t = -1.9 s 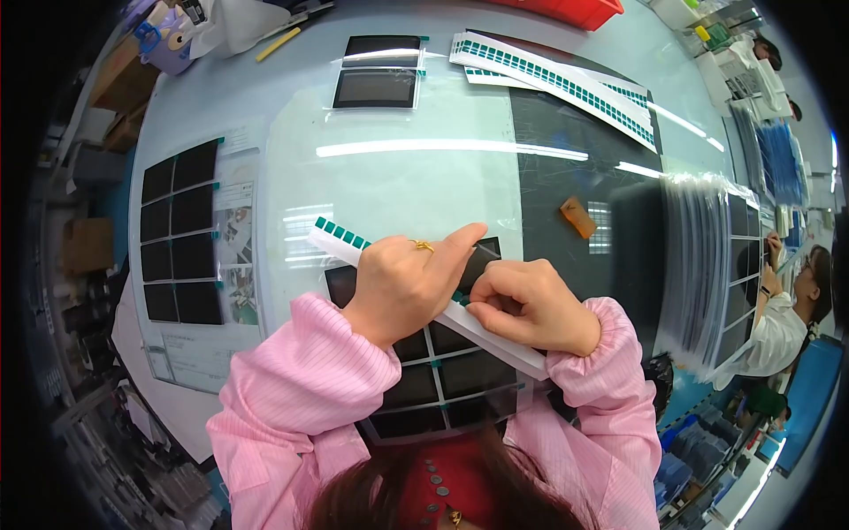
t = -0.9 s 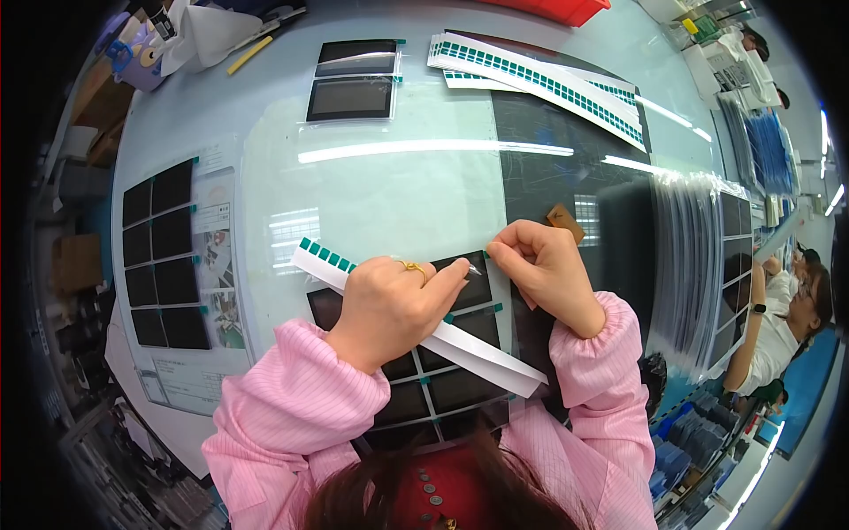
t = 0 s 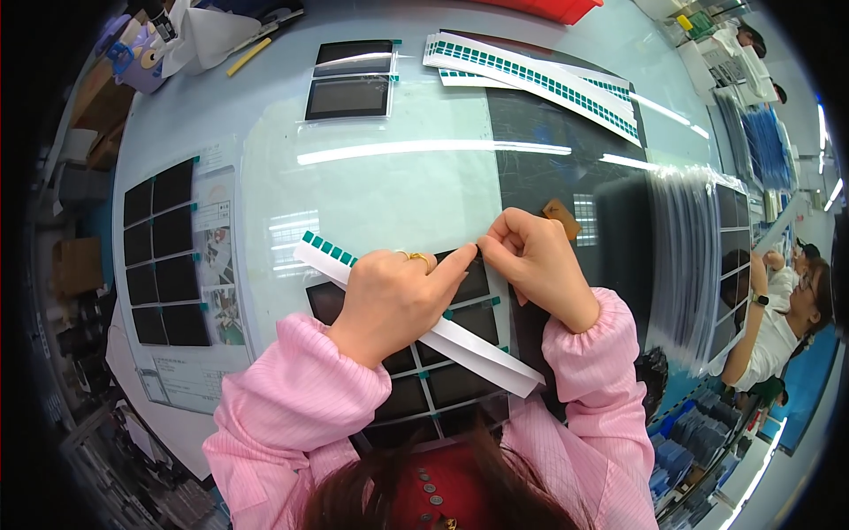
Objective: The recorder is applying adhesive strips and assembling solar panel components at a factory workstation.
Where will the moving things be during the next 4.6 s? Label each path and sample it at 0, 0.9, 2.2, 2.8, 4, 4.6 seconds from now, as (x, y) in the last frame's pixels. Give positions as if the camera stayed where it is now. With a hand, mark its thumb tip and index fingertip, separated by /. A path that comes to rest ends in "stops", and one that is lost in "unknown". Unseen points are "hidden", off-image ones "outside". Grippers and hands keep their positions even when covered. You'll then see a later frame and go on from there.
white backing strip with green tabs: (424, 325) (422, 328) (345, 336) (342, 329) (345, 334) (345, 336)
small green adhesive tab: hidden hidden hidden (367, 321) (407, 266) (398, 265)
left hand: (453, 275)/(466, 251) (447, 272)/(462, 251) (371, 291)/(369, 279) (364, 273)/(367, 262) (375, 294)/(368, 280) (378, 292)/(374, 275)
right hand: (484, 241)/(493, 252) (480, 254)/(497, 233) (405, 273)/(410, 258) (379, 317)/(384, 310) (408, 257)/(417, 269) (403, 261)/(418, 272)

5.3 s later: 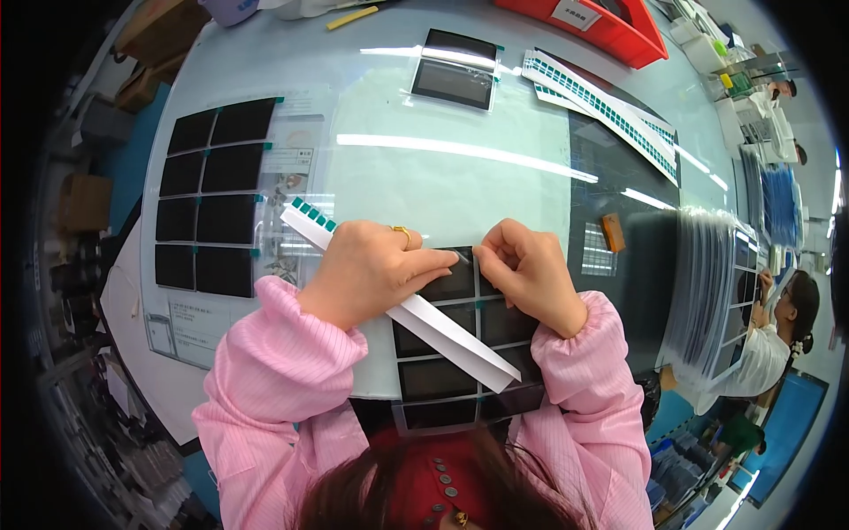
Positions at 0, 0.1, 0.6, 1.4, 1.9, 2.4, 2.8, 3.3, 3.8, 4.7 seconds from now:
white backing strip with green tabs: (401, 301) (400, 301) (405, 302) (443, 244) (599, 154) (598, 154) (587, 153) (588, 155) (588, 156) (580, 171)
clear sheet of eight black panels: (478, 344) (478, 344) (478, 344) (478, 344) (460, 328) (392, 309) (192, 217) (204, 188) (184, 187) (212, 197)
small green adhesive tab: (474, 249) (470, 250) hidden hidden (458, 228) hidden hidden hidden hidden hidden
left hand: (440, 271)/(439, 261) (441, 269)/(446, 256) (427, 243)/(455, 214) (369, 193)/(360, 146) (372, 400)/(370, 409) (285, 342)/(285, 298) (138, 240)/(137, 209) (142, 216)/(146, 194) (120, 225)/(121, 200) (180, 189)/(174, 185)
right hand: (475, 253)/(487, 258) (474, 262)/(490, 251) (464, 234)/(486, 211) (467, 266)/(481, 262) (591, 176)/(585, 190) (592, 186)/(600, 209) (582, 186)/(585, 205) (583, 188)/(587, 206) (583, 189)/(592, 209) (578, 197)/(577, 204)

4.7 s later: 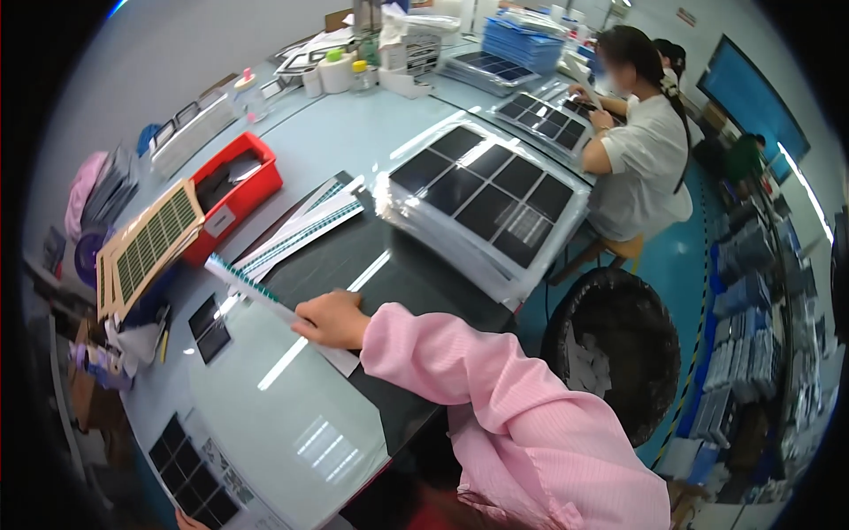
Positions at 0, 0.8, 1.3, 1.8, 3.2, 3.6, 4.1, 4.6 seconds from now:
white backing strip with green tabs: (283, 311) (291, 452) (309, 446) stops
clear sheet of eight black panels: (486, 185) (486, 185) (486, 185) (486, 185) (486, 185) (467, 187) (475, 178) (408, 169)
left hand: (182, 504)/(179, 504) (311, 439)/(304, 427) (301, 427)/(299, 430) (302, 426)/(300, 429) (299, 425)/(298, 428) (300, 425)/(299, 428) (303, 426)/(300, 428) (309, 424)/(306, 425)
right hand: (296, 325)/(310, 323) (319, 452)/(326, 439) (461, 212)/(465, 196) (498, 289)/(512, 223) (489, 291)/(498, 230) (518, 268)/(513, 229) (555, 194)/(552, 188) (471, 201)/(452, 182)

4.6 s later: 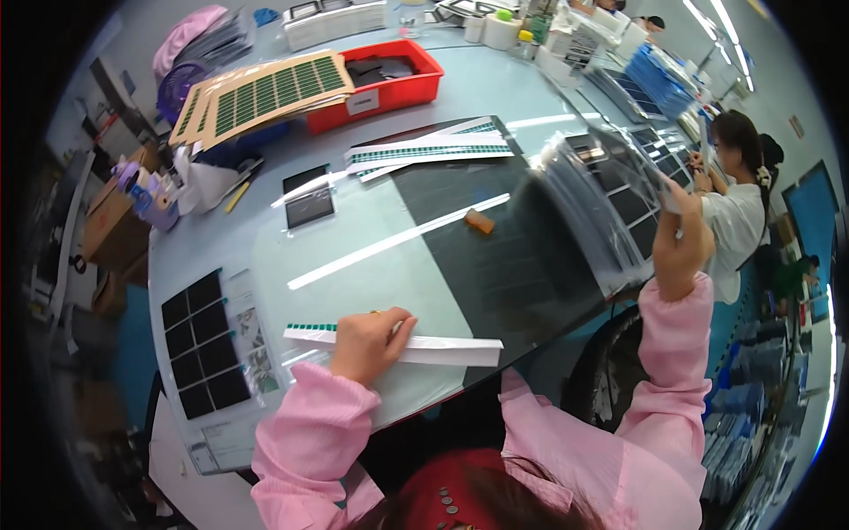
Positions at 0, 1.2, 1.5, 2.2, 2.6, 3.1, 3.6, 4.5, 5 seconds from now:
white backing strip with green tabs: (395, 346) (362, 353) (388, 359) (406, 358) (409, 357) (400, 358) (354, 388) (351, 381) (339, 369)
clear sheet of eight black panels: (624, 148) (378, 313) stops
small brown scraper: (479, 221) (479, 221) (484, 223) (483, 310) (474, 317) (473, 325) (474, 322) (421, 356) (429, 348)
left hand: (410, 321)/(406, 321) (355, 323)/(358, 324) (400, 333)/(400, 332) (441, 346)/(445, 335) (440, 345)/(446, 332) (436, 349)/(438, 337) (387, 376)/(387, 359) (394, 380)/(390, 371) (376, 355)/(371, 345)
right hand: (665, 194)/(666, 175) (426, 374)/(414, 358) (490, 220)/(495, 208) (480, 312)/(484, 301) (475, 323)/(463, 299) (472, 327)/(458, 305) (478, 321)/(460, 306) (421, 358)/(402, 337) (431, 354)/(413, 330)

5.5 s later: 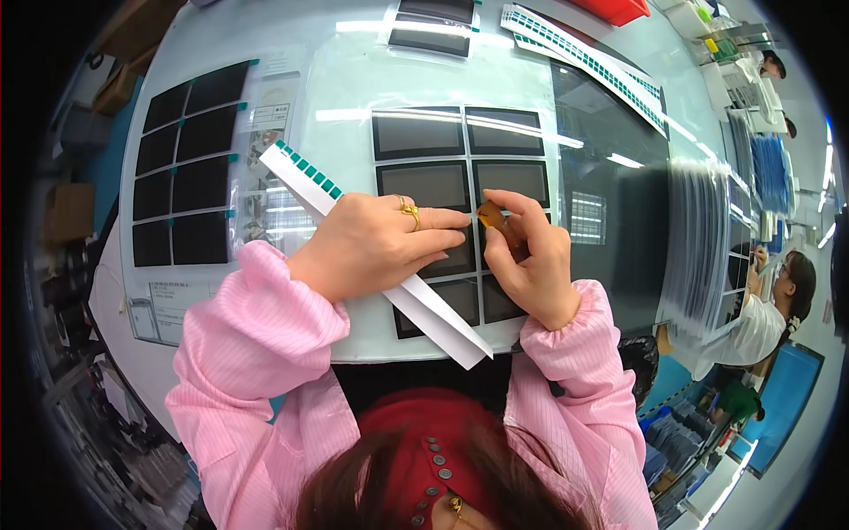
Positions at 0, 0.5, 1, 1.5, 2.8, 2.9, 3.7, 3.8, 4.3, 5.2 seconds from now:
white backing strip with green tabs: (374, 258) (375, 256) (374, 256) (378, 257) (453, 234) (452, 234) (445, 194) (445, 193) (447, 190) (442, 155)
small brown scraper: (495, 221) (488, 232) (483, 234) (583, 189) (557, 225) (557, 225) (566, 184) (559, 173) (554, 176) (566, 163)
left hand: (433, 255)/(451, 237) (426, 250)/(442, 241) (427, 248)/(435, 239) (433, 249)/(435, 239) (515, 251)/(531, 227) (515, 250)/(530, 227) (498, 194)/(519, 175) (499, 195)/(520, 176) (502, 196)/(523, 179) (495, 153)/(513, 131)
right hand: (494, 230)/(490, 191) (485, 235)/(479, 199) (482, 238)/(477, 204) (571, 198)/(580, 168) (551, 225)/(555, 199) (551, 226)/(555, 200) (561, 188)/(564, 161) (555, 176)/(557, 149) (548, 177)/(551, 149) (559, 165)/(559, 139)

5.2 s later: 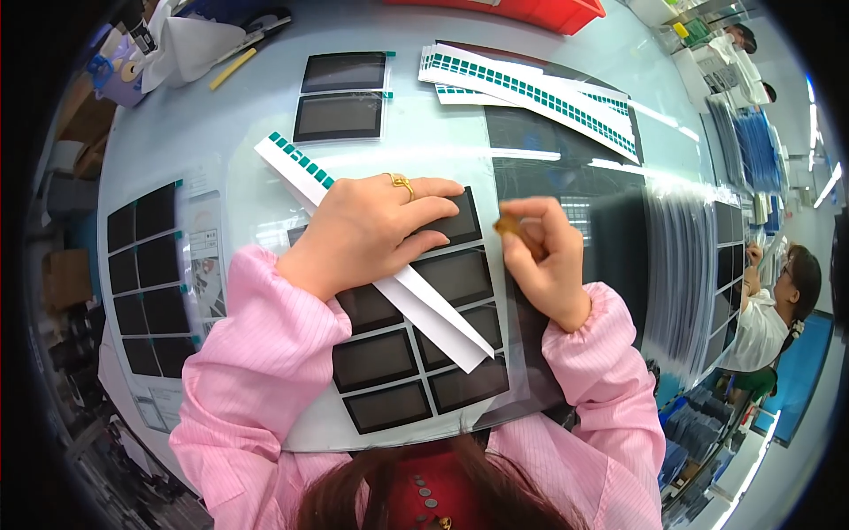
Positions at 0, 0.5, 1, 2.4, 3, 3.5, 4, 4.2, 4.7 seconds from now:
white backing strip with green tabs: (371, 254) (374, 253) (354, 301) (315, 314) (316, 313) (312, 292) (314, 278) stops
small brown scraper: (513, 232) (486, 191) (486, 193) (419, 269) (415, 270) (423, 269) (407, 194) (404, 200) (404, 215)
left hand: (430, 238)/(444, 211) (432, 235)/(450, 208) (405, 266)/(414, 244) (362, 294)/(376, 287) (366, 293)/(368, 287) (360, 260)/(352, 248) (364, 247)/(368, 226) (367, 246)/(371, 226) (362, 248)/(364, 231)
right hand: (506, 235)/(502, 206) (481, 195)/(477, 165) (480, 195)/(479, 168) (417, 267)/(404, 240) (413, 269)/(398, 242) (417, 270)/(406, 245) (406, 203)/(397, 171) (402, 208)/(391, 178) (397, 217)/(387, 186)

